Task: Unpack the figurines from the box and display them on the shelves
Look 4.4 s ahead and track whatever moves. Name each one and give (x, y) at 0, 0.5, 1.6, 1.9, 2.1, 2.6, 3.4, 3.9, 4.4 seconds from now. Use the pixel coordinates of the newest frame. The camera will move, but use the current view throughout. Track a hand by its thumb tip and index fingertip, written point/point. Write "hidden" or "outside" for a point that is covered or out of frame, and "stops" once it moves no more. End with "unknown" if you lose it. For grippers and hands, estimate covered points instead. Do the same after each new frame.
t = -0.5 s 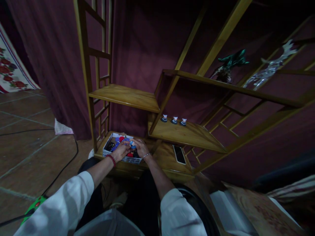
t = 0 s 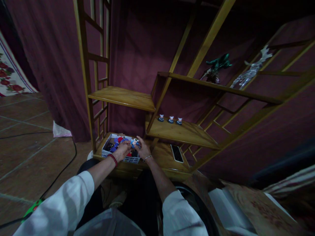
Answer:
white figurine with light blue base: (136, 143) (141, 145) (161, 149) (167, 149) (172, 149) (182, 147) (195, 137) (198, 133) (198, 130)
left hand: (132, 147)/(131, 142) (139, 150)/(137, 146) (160, 153)/(158, 150) (166, 153)/(164, 150) (170, 153)/(168, 149) (182, 150)/(179, 147) (190, 143)/(193, 140) (194, 140)/(196, 137) (197, 140)/(201, 137)
right hand: (135, 145)/(136, 136) (139, 150)/(140, 143) (159, 155)/(160, 147) (165, 154)/(167, 147) (170, 154)/(171, 147) (180, 151)/(181, 144) (192, 141)/(193, 137) (195, 137)/(196, 132) (195, 134)/(196, 129)

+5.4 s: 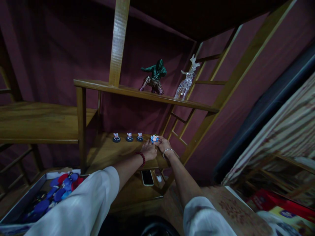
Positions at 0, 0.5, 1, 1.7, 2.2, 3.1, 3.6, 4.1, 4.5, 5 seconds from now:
left hand: (157, 150)/(155, 144) (156, 149)/(154, 144) (157, 148)/(154, 143) (157, 148)/(154, 143) (155, 149)/(152, 143) (145, 151)/(145, 147) (145, 149)/(142, 142) stops

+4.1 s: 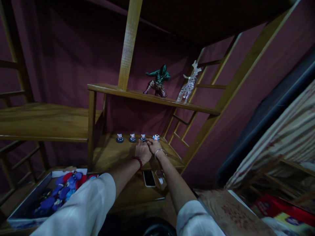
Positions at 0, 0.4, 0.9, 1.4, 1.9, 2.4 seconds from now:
left hand: (147, 149)/(146, 144) (148, 149)/(147, 144) (148, 149)/(147, 144) (147, 151)/(147, 147) (143, 151)/(143, 153) (122, 174)/(127, 173)
right hand: (148, 143)/(144, 139) (148, 142)/(145, 139) (149, 143)/(145, 140) (150, 142)/(147, 140) (144, 148)/(140, 146) (126, 168)/(123, 168)

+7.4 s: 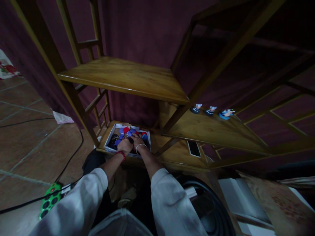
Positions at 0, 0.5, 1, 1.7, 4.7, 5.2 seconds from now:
right hand: (133, 141)/(127, 138) (135, 142)/(130, 139) (137, 142)/(133, 141) (135, 141)/(133, 136) (137, 141)/(136, 136) (136, 143)/(132, 139)

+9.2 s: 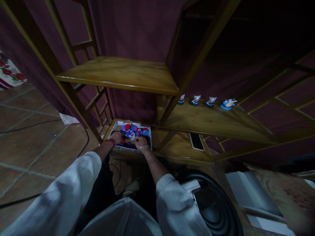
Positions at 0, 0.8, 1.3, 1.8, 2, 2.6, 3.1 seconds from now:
figurine with round sky-blue base: hidden hidden (130, 138) (135, 138) (136, 136) (139, 135) (139, 136)
left hand: (122, 139)/(123, 139) (124, 141)/(123, 140) (130, 135)/(129, 136) (128, 136)/(128, 135) (127, 136)/(129, 135) (127, 136)/(125, 134) (130, 138)/(133, 133)
right hand: (136, 140)/(133, 141) (136, 139)/(133, 140) (134, 138)/(134, 136) (138, 138)/(136, 135) (139, 137)/(138, 134) (140, 137)/(141, 131) (141, 138)/(141, 132)

